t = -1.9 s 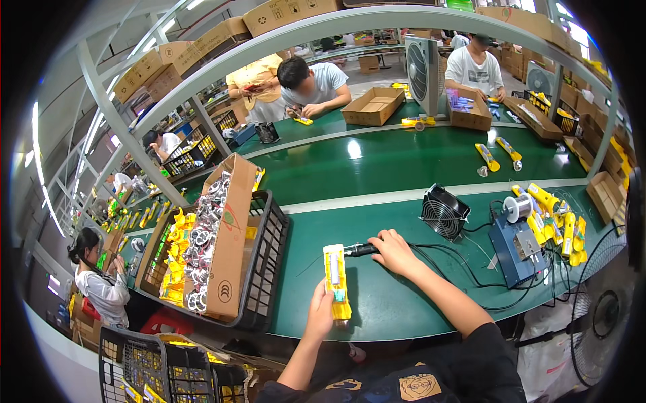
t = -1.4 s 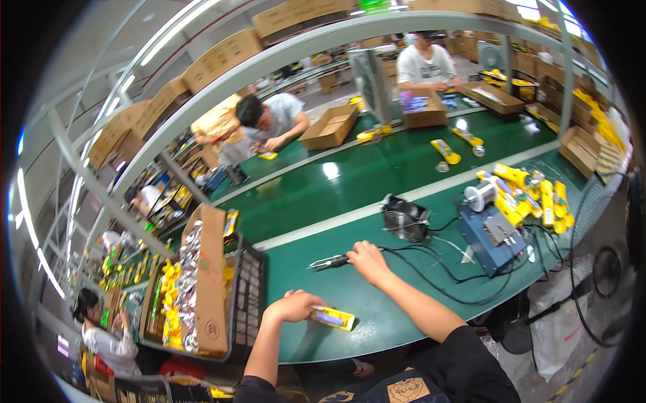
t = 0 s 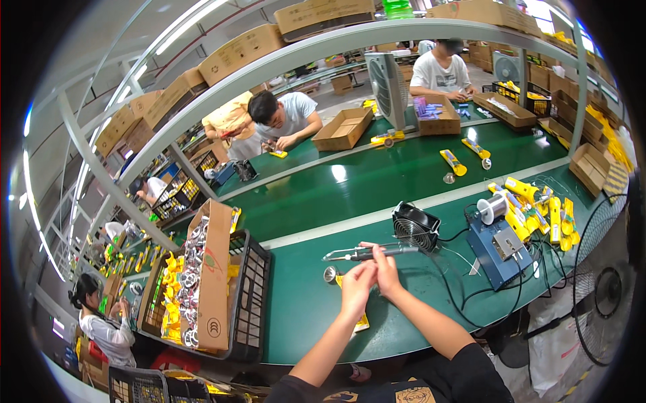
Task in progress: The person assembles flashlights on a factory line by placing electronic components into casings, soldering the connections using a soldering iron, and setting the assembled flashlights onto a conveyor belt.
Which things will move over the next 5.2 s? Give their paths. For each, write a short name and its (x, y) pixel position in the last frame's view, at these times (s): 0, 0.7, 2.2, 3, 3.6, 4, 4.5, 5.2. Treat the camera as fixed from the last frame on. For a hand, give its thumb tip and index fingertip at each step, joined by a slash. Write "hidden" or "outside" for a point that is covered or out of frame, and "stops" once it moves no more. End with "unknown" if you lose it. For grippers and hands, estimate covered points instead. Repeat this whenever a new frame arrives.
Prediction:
black soldering iron: (371, 253) (395, 230) (427, 237) (400, 259) (401, 261) (401, 262) (404, 257) (410, 251)
yellow flashlight casing: (355, 310) (349, 289) (361, 288) stops
left hand: (367, 262)/(372, 261) (334, 312)/(329, 284) (358, 287)/(358, 285) (355, 293)/(352, 293) (355, 293)/(353, 293) (356, 293)/(353, 293) (355, 293)/(352, 293) (350, 306)/(354, 303)
right hand: (377, 245)/(363, 246) (401, 224)/(388, 226) (431, 231)/(430, 230) (395, 260)/(399, 260) (392, 264)/(396, 261) (392, 265)/(396, 262) (398, 257)/(402, 254) (405, 248)/(408, 248)

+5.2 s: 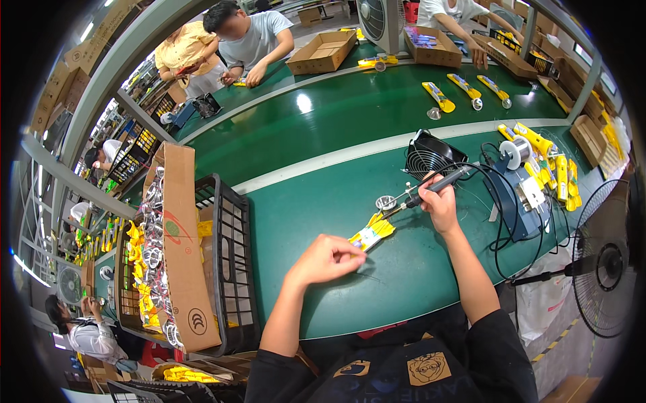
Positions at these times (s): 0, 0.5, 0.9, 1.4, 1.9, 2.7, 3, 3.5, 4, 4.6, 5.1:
black soldering iron: (427, 191) (430, 188) (428, 191) (419, 198) (415, 201) (413, 201) (414, 202) (422, 195) (423, 195) (423, 195) (415, 201)
left hand: (359, 261)/(362, 256) (359, 277)/(359, 272) (361, 248)/(357, 245) (359, 243)/(353, 245) (360, 243)/(355, 245) (360, 242)/(354, 244) (360, 242)/(354, 244) (362, 244)/(358, 243) stops
right hand: (422, 188)/(423, 187) (425, 184)/(427, 183) (423, 187)/(424, 185) (413, 198)/(416, 195) (409, 201)/(412, 198) (407, 204)/(411, 201) (408, 203)/(411, 201) (418, 193)/(421, 190) (419, 191)/(422, 190) (417, 193)/(421, 188) (409, 204)/(413, 201)

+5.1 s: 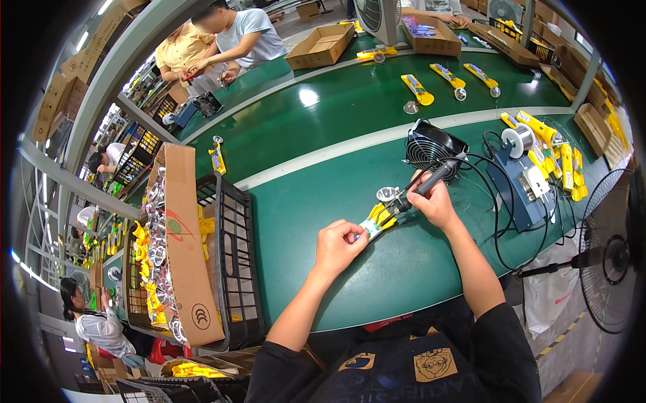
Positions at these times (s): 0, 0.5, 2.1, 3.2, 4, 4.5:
yellow flashlight casing: (370, 227) hidden (369, 228) (288, 147) (267, 137) (267, 137)
yellow flashlight casing: (417, 90) (417, 90) (417, 90) (417, 90) (406, 90) (397, 97)
right hand: (409, 195)/(414, 192) (412, 194)/(417, 189) (410, 193)/(416, 188) (408, 182)/(414, 178) (400, 185)/(406, 182) (401, 178)/(405, 177)

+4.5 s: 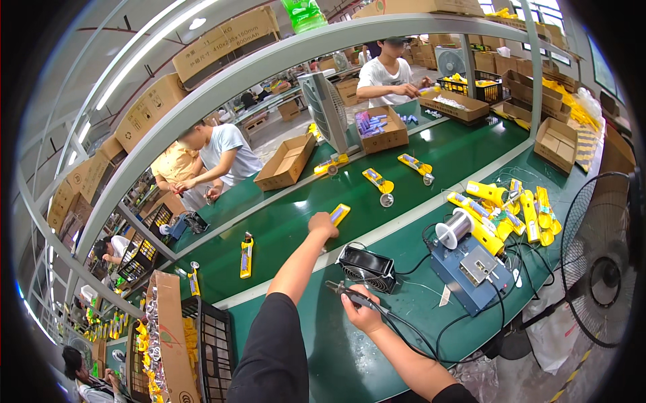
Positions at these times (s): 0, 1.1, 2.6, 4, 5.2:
black soldering iron: (354, 296) (361, 287) (373, 289) (354, 315) (353, 314)
yellow flashlight casing: (336, 218) (312, 338) (332, 351) stops
left hand: (335, 235)/(326, 224) (299, 326)/(302, 297) (330, 351)/(328, 348) stops
right hand: (344, 295)/(349, 293) (352, 286)/(355, 282) (374, 281)/(378, 278) (348, 319)/(352, 314) (347, 316)/(351, 312)

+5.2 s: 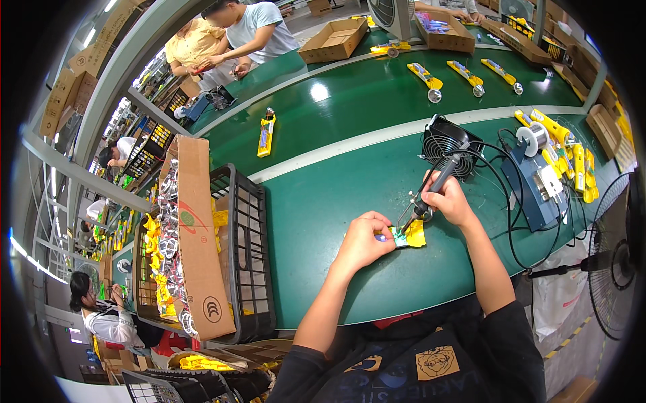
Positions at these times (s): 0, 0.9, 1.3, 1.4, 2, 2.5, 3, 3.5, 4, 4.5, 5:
black soldering iron: (429, 195) (438, 188) (443, 179) (443, 176) (438, 174) (440, 177) (442, 182) (441, 191) (439, 192) stops
yellow flashlight casing: (397, 236) (396, 236) (393, 236) (390, 236) (382, 237) (391, 237) stops
left hand: (391, 242)/(389, 238) (389, 241)/(388, 237) (388, 239)/(386, 235) (374, 230)/(373, 226) (342, 242)/(348, 237) (381, 229)/(381, 227) (392, 232)/(388, 230) (392, 237)/(389, 235) (388, 240)/(385, 237) stops
right hand: (423, 195)/(426, 193) (435, 185)/(437, 181) (438, 175)/(440, 174) (438, 173)/(440, 173) (433, 170)/(436, 170) (435, 172)/(439, 171) (440, 176)/(442, 173) (441, 187)/(443, 185) (438, 190)/(440, 186) (437, 190)/(439, 186) (435, 195)/(437, 191)

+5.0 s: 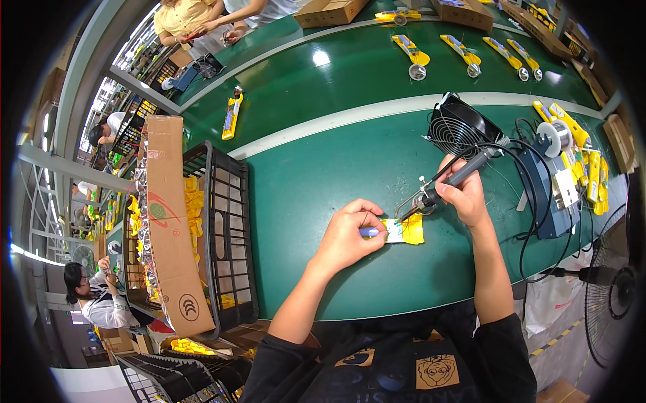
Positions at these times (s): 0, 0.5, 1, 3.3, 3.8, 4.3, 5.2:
black soldering iron: (442, 187) (440, 191) (452, 229) hidden (447, 255) (447, 254) (476, 258)
right hand: (440, 187)/(443, 182) (434, 193)/(439, 188) (446, 225)/(451, 225) unknown

